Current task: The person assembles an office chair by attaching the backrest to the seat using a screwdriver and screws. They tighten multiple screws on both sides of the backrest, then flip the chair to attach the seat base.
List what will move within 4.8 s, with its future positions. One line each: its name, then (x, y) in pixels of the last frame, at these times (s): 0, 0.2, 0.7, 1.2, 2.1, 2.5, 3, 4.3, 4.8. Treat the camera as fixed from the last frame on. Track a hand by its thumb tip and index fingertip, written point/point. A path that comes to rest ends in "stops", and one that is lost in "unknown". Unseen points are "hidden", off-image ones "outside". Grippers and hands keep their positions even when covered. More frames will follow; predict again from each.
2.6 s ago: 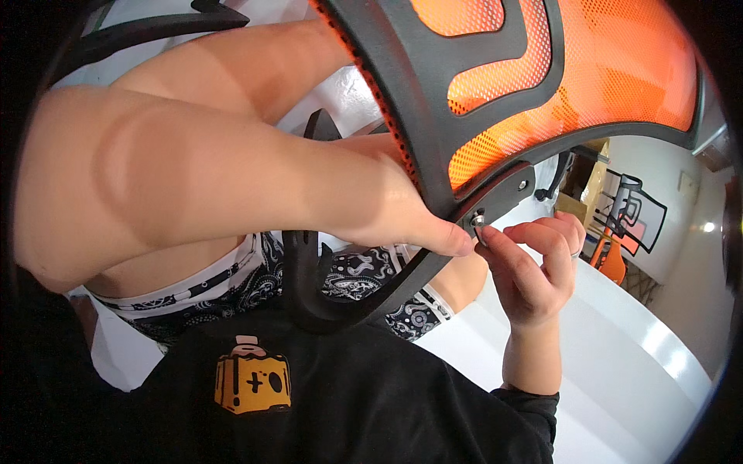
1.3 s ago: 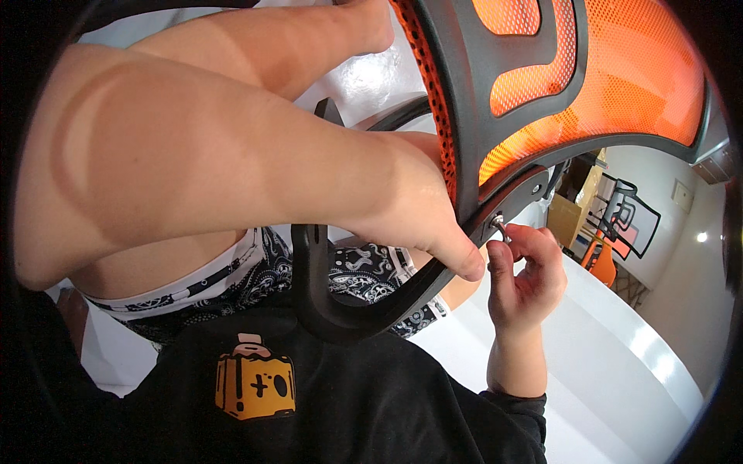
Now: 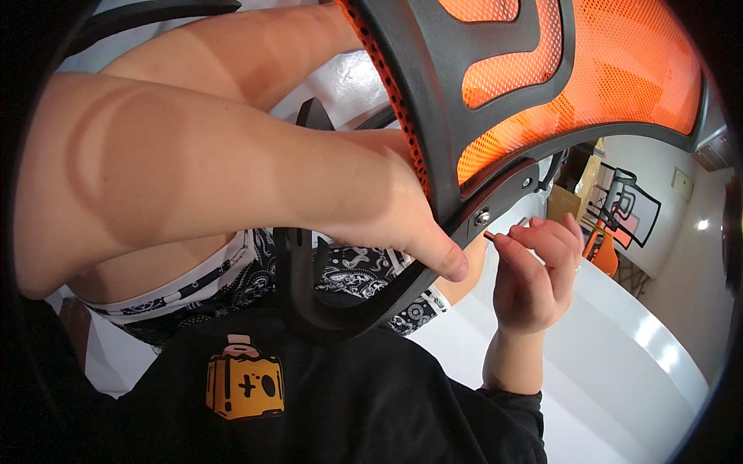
silver L-shaped hex key: (492, 237) (522, 240) (494, 221) hidden hidden hidden (504, 226) (511, 231) (508, 235)
left hand: (456, 272)/(427, 222) (455, 268)/(428, 220) (455, 270)/(422, 226) (458, 273)/(430, 222) (464, 276)/(427, 224) (462, 275)/(430, 226) (466, 271)/(437, 215) (466, 279)/(448, 223) (465, 275)/(448, 221)
right hand: (498, 240)/(501, 241) (515, 236)/(521, 239) (473, 224)/(492, 217) (474, 223)/(493, 223) (479, 224)/(496, 225) (478, 227)/(495, 228) (490, 223)/(502, 222) stops

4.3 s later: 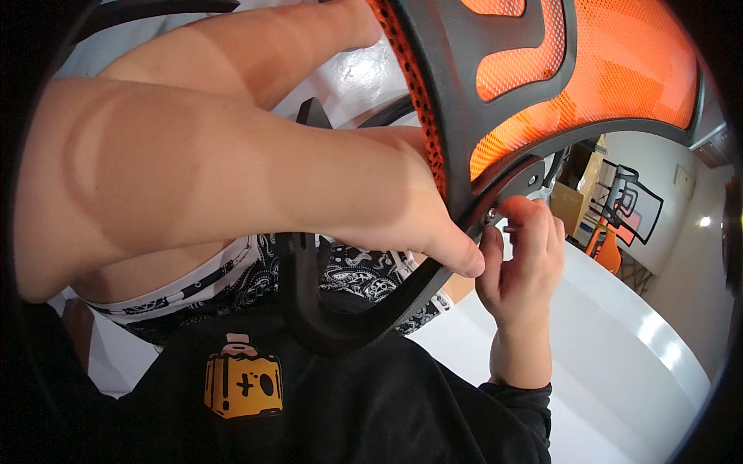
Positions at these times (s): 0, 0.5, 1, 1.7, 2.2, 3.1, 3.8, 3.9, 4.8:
orange mesh chair backrest with black armrests: (548, 79) (547, 81) (548, 79) (536, 89) (532, 75) (543, 75) (540, 82) (539, 90) (519, 48)
silver L-shaped hex key: (511, 229) (508, 232) (496, 238) (480, 247) (481, 243) (512, 226) (482, 253) (479, 250) hidden
silver screw: (492, 213) (488, 215) (490, 216) (475, 229) (471, 233) (477, 238) (479, 237) (476, 234) (435, 138)
left hand: (464, 276)/(447, 220) (463, 272)/(447, 218) (467, 274)/(440, 219) (451, 281)/(425, 231) (446, 292)/(415, 233) (448, 291)/(408, 241) (450, 303)/(428, 240) (448, 294)/(438, 239) (421, 182)/(402, 125)
right hand: (486, 226)/(499, 220) (487, 225)/(499, 223) (504, 227)/(507, 212) (482, 263)/(480, 264) (485, 262)/(484, 264) (486, 263)/(481, 259) (463, 266)/(485, 255) (454, 264)/(480, 252) (542, 132)/(524, 106)

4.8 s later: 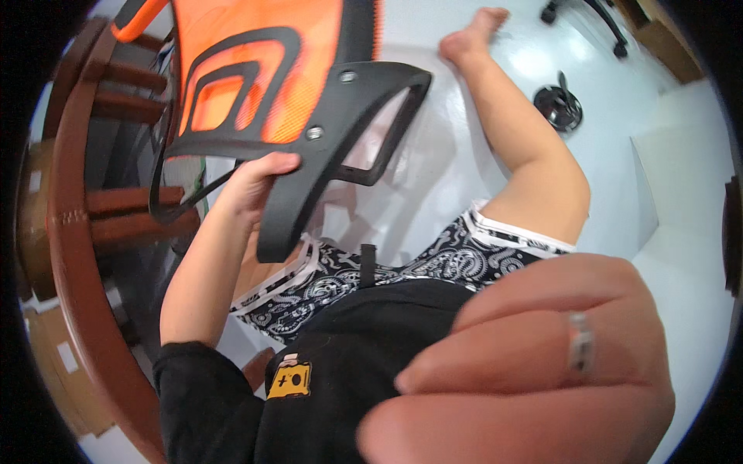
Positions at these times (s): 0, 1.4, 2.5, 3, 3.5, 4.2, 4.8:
orange mesh chair backrest with black armrests: (261, 81) (253, 76) (243, 98) (269, 114) (273, 122) (277, 121) (270, 128)
silver L-shaped hex key: hidden (511, 119) (352, 80) (337, 84) (338, 84) (322, 97) (382, 98)
silver screw: (313, 132) hidden (326, 102) (334, 98) (337, 100) (324, 107) (372, 101)
left hand: (294, 163)/(313, 140) (336, 53)/(347, 61) (306, 143)/(323, 114) (323, 152)/(334, 111) (316, 146)/(324, 126) (323, 152)/(330, 136) (317, 155)/(319, 142)
right hand: (496, 3)/(477, 5) (517, 103)/(518, 87) (353, 88)/(343, 63) (339, 100)/(337, 86) (343, 105)/(337, 90) (336, 108)/(306, 89) (397, 103)/(374, 83)

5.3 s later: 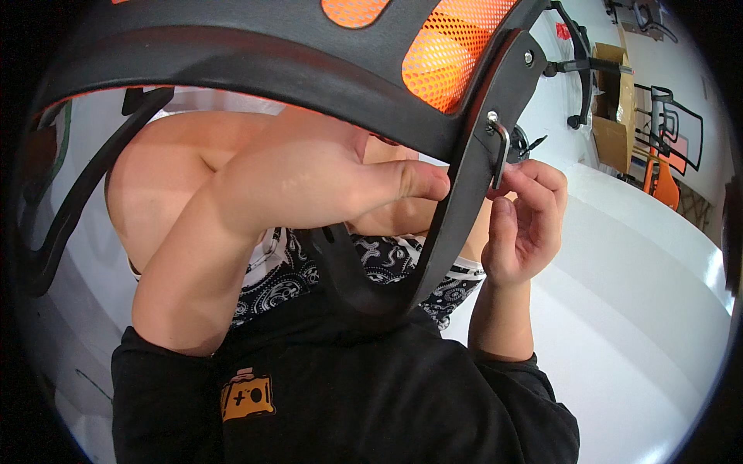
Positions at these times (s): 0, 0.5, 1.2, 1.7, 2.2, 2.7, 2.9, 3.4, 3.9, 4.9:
orange mesh chair backrest with black armrests: (302, 41) (300, 44) (286, 42) (287, 46) (289, 49) (297, 46) (298, 47) (307, 51) (317, 55) (320, 59)
silver L-shaped hex key: (504, 151) (503, 154) (499, 154) (502, 157) (515, 161) (550, 145) (537, 153) (512, 153) (480, 153) (519, 153)
silver screw: (492, 117) (492, 121) (486, 130) (489, 133) (491, 136) (492, 135) (491, 136) (493, 134) (495, 133) (499, 132)
left hand: (428, 200)/(429, 120) (430, 204)/(438, 153) (427, 210)/(426, 159) (438, 201)/(440, 189) (440, 208)/(437, 173) (433, 210)/(423, 157) (435, 212)/(430, 148) (432, 218)/(425, 142) (424, 215)/(415, 157) (420, 213)/(416, 157)
right hand: (493, 194)/(501, 169) (501, 189)/(503, 170) (503, 200)/(497, 182) (497, 179)/(517, 149) (521, 174)/(521, 157) (536, 163)/(545, 148) (525, 164)/(567, 147) (515, 164)/(516, 139) (512, 163)/(494, 139) (535, 171)/(537, 147)

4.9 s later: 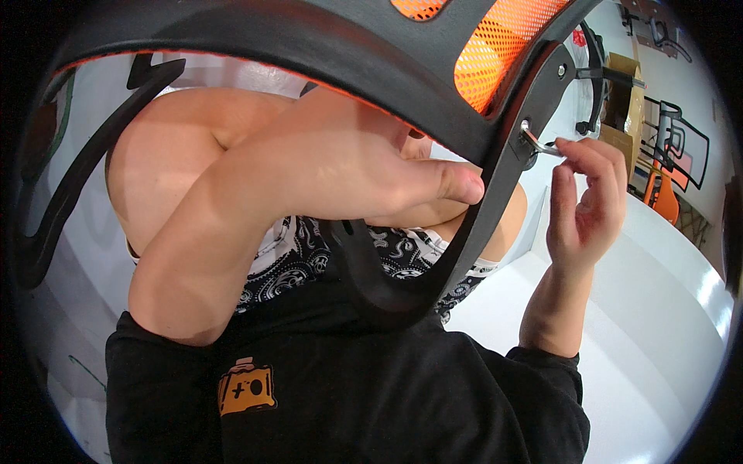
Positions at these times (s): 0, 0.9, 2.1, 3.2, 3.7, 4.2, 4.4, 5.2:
silver L-shaped hex key: (542, 147) (551, 152) (523, 156) (554, 133) (530, 155) (532, 144) (534, 145) (550, 136)
left hand: (448, 195)/(446, 140) (449, 197)/(447, 140) (459, 194)/(455, 156) (449, 189)/(450, 142) (445, 192)/(440, 143) (447, 194)/(441, 153) (452, 191)/(449, 145) (449, 191)/(439, 145)
right hand: (555, 166)/(561, 144) (537, 160)/(553, 150) (533, 157)/(542, 154) (548, 137)/(559, 103) (508, 190)/(530, 173) (520, 167)/(536, 161) (525, 166)/(539, 153) (535, 151)/(562, 126)

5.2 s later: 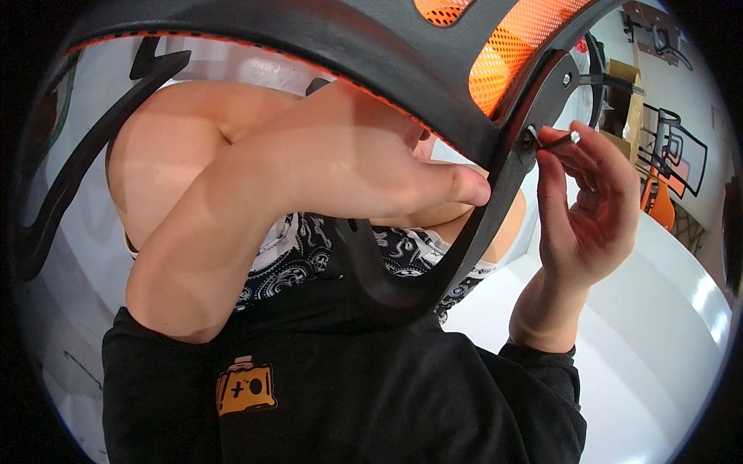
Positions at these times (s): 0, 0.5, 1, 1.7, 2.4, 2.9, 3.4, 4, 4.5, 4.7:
silver L-shaped hex key: (555, 143) (540, 141) (527, 136) (522, 168) (515, 144) (534, 125) (536, 125) (555, 134) (552, 144) (546, 149)
left hand: (456, 194)/(446, 148) (459, 194)/(455, 135) (455, 195)/(454, 138) (461, 197)/(460, 137) (452, 196)/(456, 137) (458, 196)/(452, 143) (447, 198)/(443, 155) (455, 198)/(453, 145) stops
right hand: (540, 157)/(567, 134) (545, 159)/(550, 127) (545, 157)/(539, 114) (541, 169)/(539, 156) (544, 158)/(542, 140) (536, 142)/(539, 98) (537, 132)/(545, 102) (561, 139)/(579, 103) (521, 154)/(577, 144) (514, 152)/(566, 162)

